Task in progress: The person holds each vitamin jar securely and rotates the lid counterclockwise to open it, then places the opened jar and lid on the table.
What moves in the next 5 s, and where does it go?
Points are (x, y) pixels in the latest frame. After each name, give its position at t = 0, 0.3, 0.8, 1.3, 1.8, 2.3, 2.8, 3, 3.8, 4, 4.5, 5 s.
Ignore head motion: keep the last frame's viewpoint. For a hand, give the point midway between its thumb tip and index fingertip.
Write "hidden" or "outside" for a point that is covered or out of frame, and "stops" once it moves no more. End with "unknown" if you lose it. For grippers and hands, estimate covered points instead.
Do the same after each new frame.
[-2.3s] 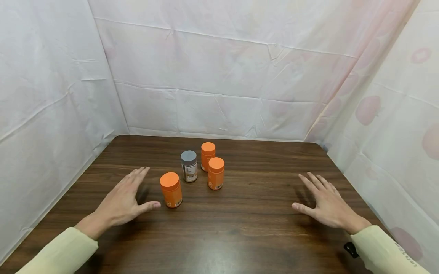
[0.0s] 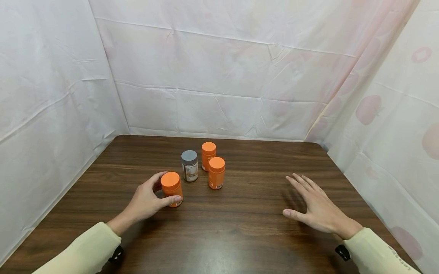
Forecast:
orange vitamin jar: (173, 194) (173, 194) (173, 194) (173, 194) (174, 194) (176, 195) (181, 197) (181, 198) (190, 201) (191, 202) (196, 202) (202, 205)
orange jar lid: (170, 180) (170, 180) (170, 180) (170, 180) (171, 180) (174, 181) (180, 182) (182, 183) (193, 187) (195, 188) (202, 190) (208, 192)
left hand: (172, 186) (173, 186) (174, 188) (175, 189) (176, 189) (178, 189) (184, 191) (186, 191) (195, 196) (197, 197) (203, 199) (209, 203)

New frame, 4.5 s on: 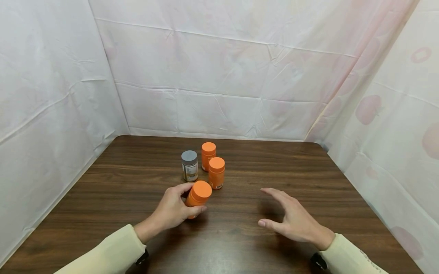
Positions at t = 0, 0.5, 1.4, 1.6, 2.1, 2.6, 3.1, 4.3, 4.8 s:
orange vitamin jar: (196, 202) (202, 205) (210, 205) (211, 205) (214, 207) (218, 208) (222, 208) stops
orange jar lid: (202, 190) (208, 193) (219, 197) (220, 198) (224, 198) (228, 201) (233, 201) stops
left hand: (203, 199) (209, 203) (218, 207) (219, 208) (222, 208) (226, 211) (230, 212) (229, 217) (229, 217)
right hand: (260, 207) (255, 207) (249, 209) (247, 209) (242, 209) (236, 207) (232, 206) stops

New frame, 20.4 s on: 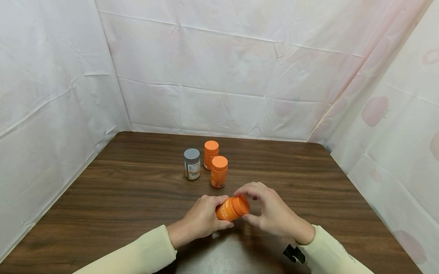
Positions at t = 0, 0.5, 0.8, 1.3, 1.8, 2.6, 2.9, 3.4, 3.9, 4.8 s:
orange jar lid: (241, 204) (241, 204) (242, 202) (240, 201) (241, 201) (242, 205) (244, 204) (246, 202) (250, 200) (251, 199)
right hand: (238, 208) (234, 207) (236, 202) (236, 202) (237, 205) (238, 209) (240, 209) (243, 206) (247, 205) (249, 202)

